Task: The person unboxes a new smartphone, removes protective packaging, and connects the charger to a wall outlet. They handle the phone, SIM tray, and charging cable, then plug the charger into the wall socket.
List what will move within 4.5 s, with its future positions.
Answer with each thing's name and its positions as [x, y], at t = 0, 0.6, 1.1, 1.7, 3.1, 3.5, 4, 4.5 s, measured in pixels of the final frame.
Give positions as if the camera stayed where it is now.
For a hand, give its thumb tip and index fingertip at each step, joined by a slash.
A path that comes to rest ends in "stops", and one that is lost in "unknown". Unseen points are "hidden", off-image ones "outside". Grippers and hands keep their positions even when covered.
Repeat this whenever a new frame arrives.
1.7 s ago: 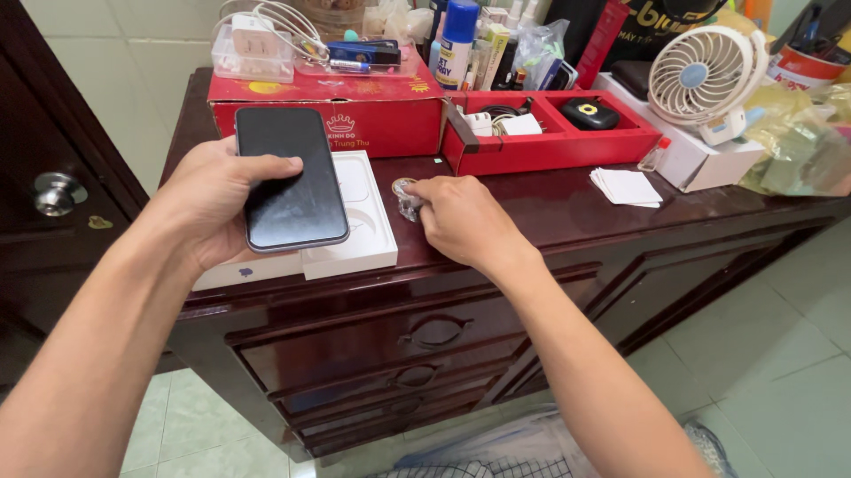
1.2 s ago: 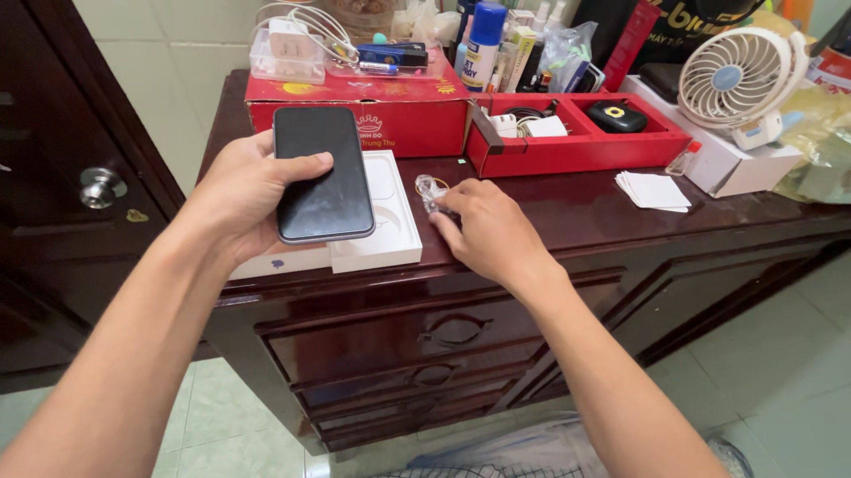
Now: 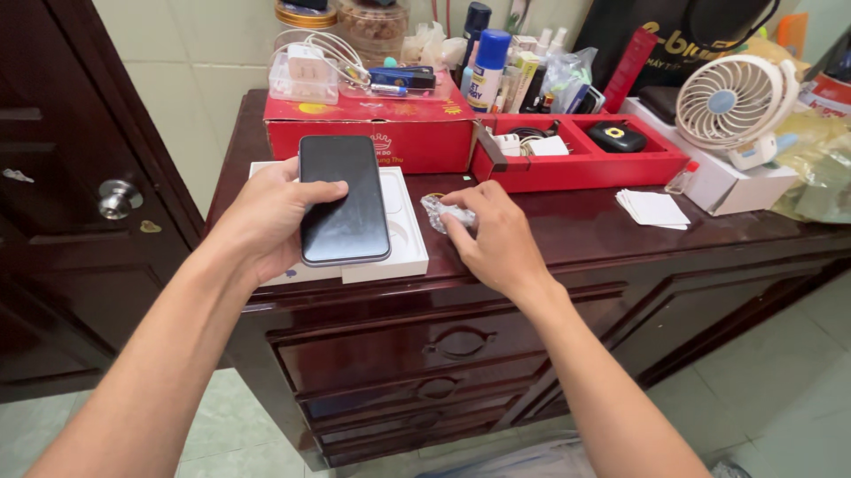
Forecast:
black smartphone: [343, 199] [350, 193] [338, 185] [323, 194] [304, 206] stops
left hand: [344, 183]/[351, 168] [346, 175]/[349, 154] [331, 169]/[340, 158] [320, 176]/[326, 157] [306, 188]/[308, 164] [311, 187]/[310, 157] [311, 189]/[311, 169] [311, 188]/[310, 167]
right hand: [445, 217]/[446, 198] [444, 225]/[445, 208] [385, 239]/[384, 218] [375, 258]/[376, 248] [385, 250]/[377, 240] [380, 252]/[369, 240] [383, 252]/[382, 243] [385, 250]/[385, 246]

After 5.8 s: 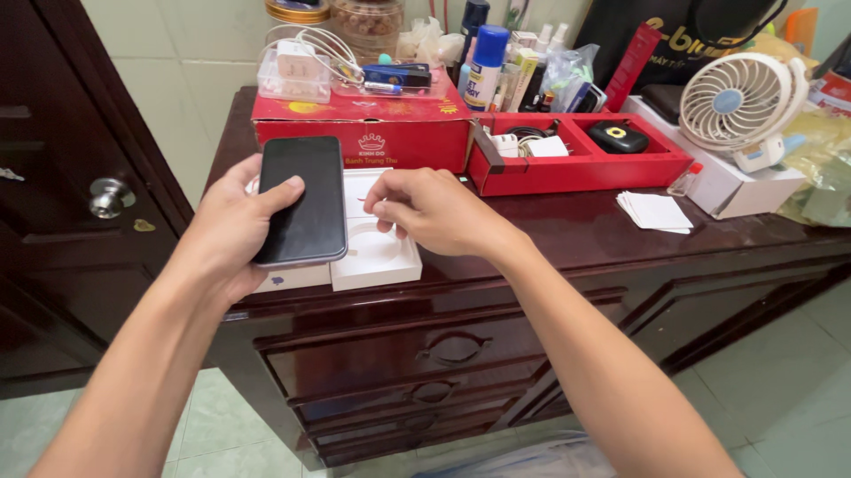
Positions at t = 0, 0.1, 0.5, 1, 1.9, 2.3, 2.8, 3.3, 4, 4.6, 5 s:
black smartphone: [302, 199] [305, 190] [311, 183] [310, 181] [321, 193] [318, 190] [316, 189] [318, 188] [313, 183] [316, 185] [324, 187]
metal SIM ejector pin: [363, 200] [369, 199] [376, 211] [376, 211] [375, 221] [377, 218] [389, 209] [387, 208] [373, 219] [386, 206] [365, 196]
left hand: [299, 176]/[305, 159] [298, 169]/[313, 170] [288, 160]/[314, 166] [335, 188]/[315, 162] [350, 204]/[319, 167] [357, 213]/[316, 166] [359, 210]/[317, 166] [359, 205]/[318, 163] [363, 195]/[310, 162] [343, 176]/[314, 160] [334, 176]/[338, 174]
right hand: [377, 209]/[374, 210] [385, 205]/[376, 200] [390, 197]/[383, 188] [396, 198]/[387, 187] [394, 215]/[386, 207] [393, 212]/[394, 201] [387, 210]/[390, 197] [383, 209]/[385, 193] [386, 214]/[387, 201] [380, 209]/[383, 192] [377, 203]/[380, 186]

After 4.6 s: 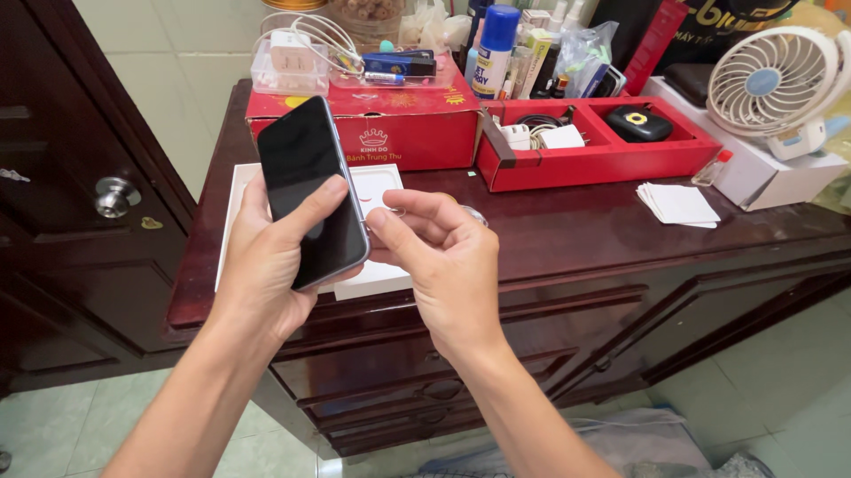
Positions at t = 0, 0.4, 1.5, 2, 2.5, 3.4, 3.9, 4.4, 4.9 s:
black smartphone: [311, 191] [319, 193] [328, 184] [333, 180] [329, 179] [325, 176] [326, 167] [333, 171] [328, 176]
metal SIM ejector pin: [388, 212] [365, 202] hidden hidden [370, 233] [376, 224] [377, 219] [375, 219] [379, 227]
left hand: [338, 182]/[309, 162] [329, 181]/[335, 177] [310, 157]/[340, 176] [328, 166]/[338, 173] [341, 179]/[339, 148] [349, 192]/[326, 144] [354, 194]/[323, 136] [361, 203]/[337, 139] [365, 208]/[324, 139]
right hand: [382, 216]/[385, 196] [377, 211]/[381, 191] [386, 241]/[345, 222] [379, 237]/[360, 213] [392, 238]/[389, 216] [404, 221]/[404, 193] [400, 214]/[401, 196] [394, 215]/[398, 198] [401, 223]/[402, 211]

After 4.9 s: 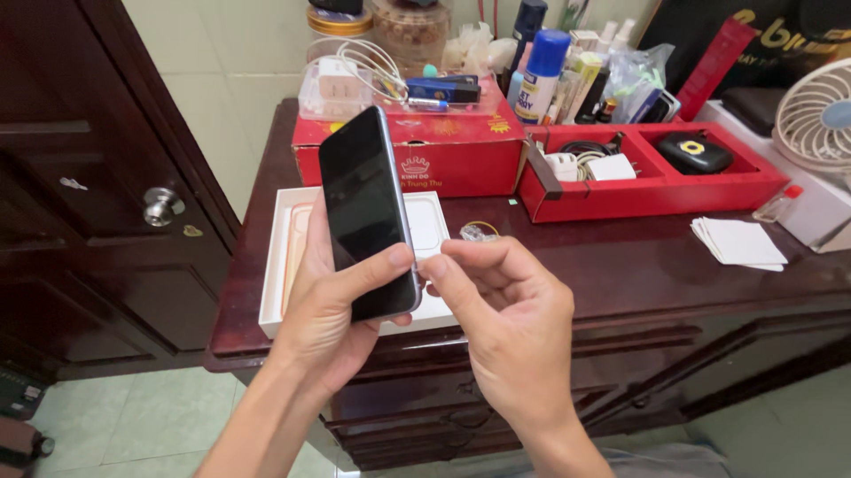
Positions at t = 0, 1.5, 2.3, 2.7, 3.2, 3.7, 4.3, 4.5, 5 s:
black smartphone: [368, 214] [376, 236] [379, 236] [383, 240] [383, 237] [380, 238] [376, 241] [374, 246] [367, 243]
metal SIM ejector pin: [419, 268] [427, 285] [437, 285] [443, 286] [441, 283] [437, 285] [435, 283] stops
left hand: [407, 251]/[365, 174] [390, 262]/[362, 191] [413, 267]/[361, 185] [419, 270]/[359, 189] [424, 262]/[362, 181] [420, 267]/[359, 185] [418, 267]/[354, 190] [419, 269]/[355, 192] [420, 276]/[348, 197]
right hand: [442, 266]/[443, 251] [456, 275]/[455, 260] [464, 276]/[460, 262] [462, 273]/[458, 260] [459, 270]/[452, 258] [458, 271]/[449, 260] [454, 272]/[446, 261] [452, 269]/[445, 260] [449, 273]/[451, 250]

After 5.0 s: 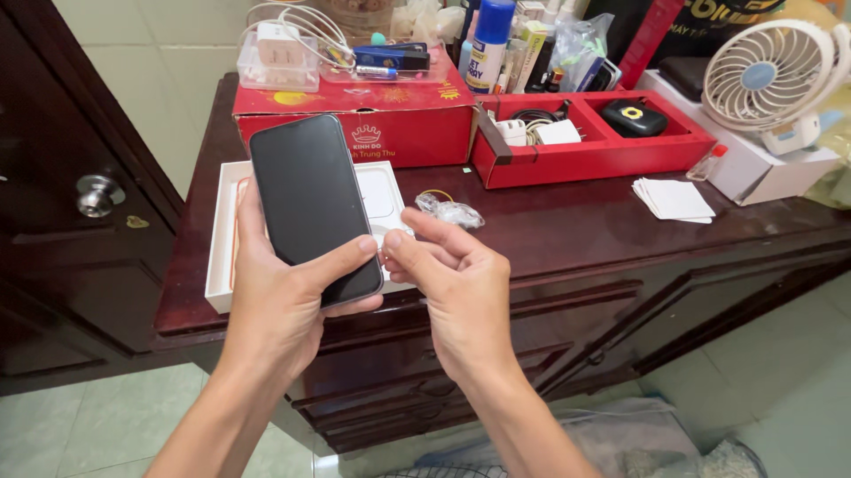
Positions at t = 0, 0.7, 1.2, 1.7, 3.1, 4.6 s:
black smartphone: [314, 211] [321, 216] [320, 219] [313, 219] [292, 198] [282, 208]
metal SIM ejector pin: [382, 251] [386, 258] [389, 260] [386, 255] [407, 218] hidden
left hand: [370, 240]/[292, 166] [377, 249]/[292, 166] [378, 244]/[295, 172] [371, 242]/[288, 173] [328, 216]/[292, 160] [284, 202]/[275, 161]
right hand: [401, 239]/[402, 218] [405, 242]/[396, 242] [410, 243]/[405, 239] [409, 241]/[401, 239] [413, 222]/[410, 213] [380, 231]/[376, 228]

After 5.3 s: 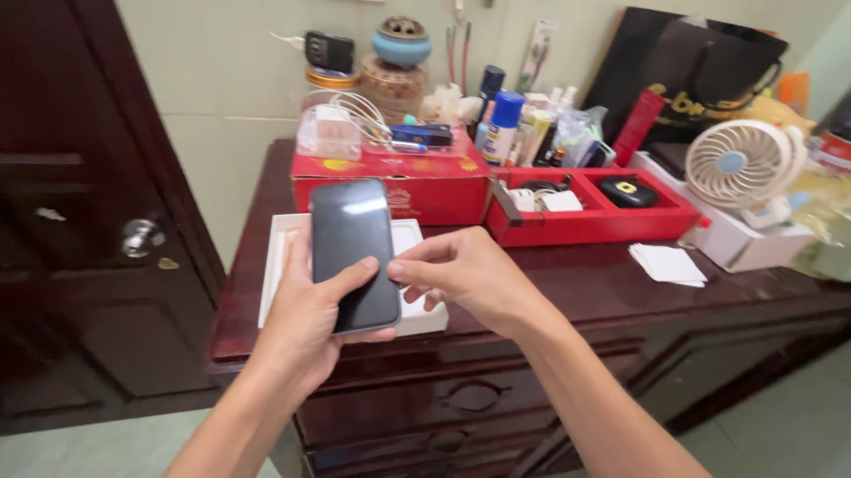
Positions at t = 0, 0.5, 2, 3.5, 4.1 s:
black smartphone: [355, 256] [357, 256] [320, 270] [319, 282] [328, 280]
left hand: [372, 260]/[339, 220] [378, 258]/[336, 215] [324, 270]/[313, 244] [325, 288]/[303, 258] [357, 308]/[311, 259]
right hand: [400, 269]/[395, 276] [406, 272]/[402, 288] stops

